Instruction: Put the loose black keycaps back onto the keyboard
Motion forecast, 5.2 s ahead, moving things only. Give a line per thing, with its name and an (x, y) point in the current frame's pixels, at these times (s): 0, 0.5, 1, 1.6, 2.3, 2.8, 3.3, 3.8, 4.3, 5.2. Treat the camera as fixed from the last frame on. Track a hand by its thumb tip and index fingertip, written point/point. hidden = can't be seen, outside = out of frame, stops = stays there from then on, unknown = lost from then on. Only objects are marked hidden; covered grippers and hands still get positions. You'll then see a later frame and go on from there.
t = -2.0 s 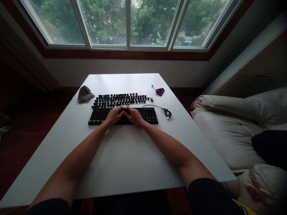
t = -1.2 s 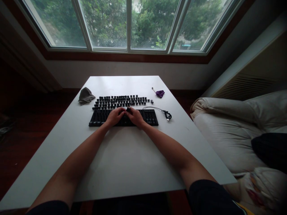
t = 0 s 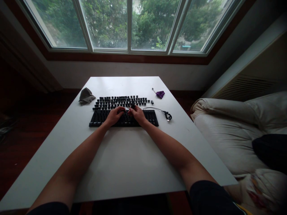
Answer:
black keyboard: (124, 119) (124, 119) (124, 119) (124, 119) (124, 119) (124, 119) (124, 119) (124, 119) (123, 119) (118, 118)
wire keycap puller: (131, 108) (131, 108) (131, 108) (129, 109) (133, 105) (126, 105) (126, 106) (130, 105) (135, 110) (136, 107)
small black keycap: (124, 111) (123, 110) (124, 111) (126, 111) (133, 105) (124, 105) stops
left hand: (123, 113)/(125, 109) (124, 112)/(124, 109) (124, 111)/(124, 111) (124, 112)/(124, 111) (128, 116)/(128, 116) (125, 115)/(126, 116) (125, 115)/(126, 116) (126, 115)/(127, 116) (126, 115)/(127, 116) (123, 114)/(122, 115)
right hand: (130, 109)/(130, 110) (131, 110)/(131, 110) (130, 109)/(129, 110) (126, 113)/(126, 113) (134, 105)/(135, 105) (125, 107)/(125, 105) (125, 108)/(125, 105) (128, 105)/(128, 107) (136, 106)/(134, 111) (136, 106)/(135, 109)

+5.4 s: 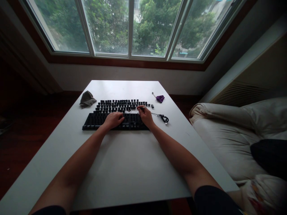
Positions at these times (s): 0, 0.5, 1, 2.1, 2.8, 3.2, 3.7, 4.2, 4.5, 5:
black keyboard: (117, 122) (114, 122) (120, 123) (122, 124) stops
wire keycap puller: (140, 109) (136, 111) (134, 111) (134, 112) (136, 114) (137, 115) (136, 115) (135, 116) (134, 117) (132, 118)
left hand: (123, 118)/(122, 119) (122, 118)/(121, 119) (125, 112)/(128, 117) (129, 125)/(130, 122) (130, 127)/(128, 125) stops
right hand: (139, 109)/(138, 109) (135, 112)/(133, 112) (134, 113)/(132, 110) (135, 112)/(134, 109) (134, 114)/(136, 115) (134, 116)/(135, 115) (134, 115)/(136, 115) (134, 117)/(133, 116) (133, 118)/(133, 117) (130, 119)/(131, 119)

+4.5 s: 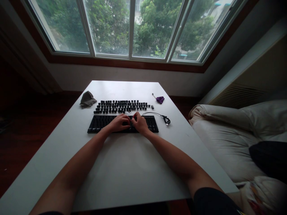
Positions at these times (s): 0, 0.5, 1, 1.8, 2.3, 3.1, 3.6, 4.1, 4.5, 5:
long black keycap: hidden hidden hidden (129, 116) (136, 111) (136, 111) (135, 112) (134, 113) stops
left hand: (130, 127)/(129, 126) (130, 127)/(130, 126) (130, 127)/(129, 126) (128, 120)/(128, 119) (129, 123)/(130, 122) stops
right hand: (133, 119)/(133, 118) (131, 120)/(131, 120) (134, 119)/(133, 119) (132, 117)/(131, 116) (139, 110)/(138, 110) (138, 111)/(138, 110) (137, 111)/(137, 110) stops

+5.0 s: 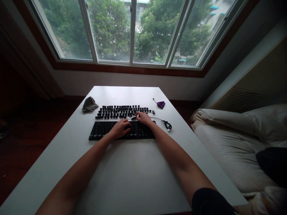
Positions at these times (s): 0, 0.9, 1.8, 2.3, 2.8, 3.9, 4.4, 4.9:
left hand: (130, 129)/(131, 128) (130, 128)/(131, 128) (127, 126)/(128, 127) (131, 128)/(130, 127) (136, 134)/(135, 132) (137, 136)/(137, 133) (137, 136)/(138, 132) (137, 134)/(138, 132)
right hand: (137, 118)/(136, 116) (137, 113)/(137, 114) (139, 121)/(139, 124) (141, 119)/(140, 122) (142, 119)/(141, 121) (139, 121)/(139, 121) (135, 125)/(136, 126) (138, 122)/(138, 123)

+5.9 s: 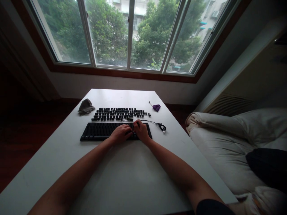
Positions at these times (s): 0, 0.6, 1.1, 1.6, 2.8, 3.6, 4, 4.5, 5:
left hand: (132, 134)/(131, 133) (125, 124)/(126, 128) (127, 125)/(127, 131) (129, 127)/(126, 132) (132, 134)/(133, 135) (130, 133)/(131, 134) (130, 133)/(130, 134) (130, 132)/(130, 134) (130, 131)/(132, 132)
right hand: (135, 122)/(134, 125) (136, 123)/(136, 121) (134, 125)/(132, 120) (135, 124)/(133, 121) (133, 123)/(136, 126) (131, 127)/(132, 127) stops

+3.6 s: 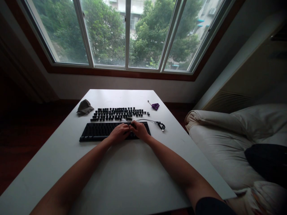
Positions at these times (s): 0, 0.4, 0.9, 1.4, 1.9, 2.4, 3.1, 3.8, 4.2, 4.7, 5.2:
right hand: (130, 126)/(131, 126) (130, 126)/(131, 126) (130, 127)/(131, 127) (130, 127)/(130, 125) (129, 127)/(131, 128) (130, 128)/(130, 127) (129, 132)/(130, 132) (130, 131)/(131, 131) (131, 129)/(132, 129) stops

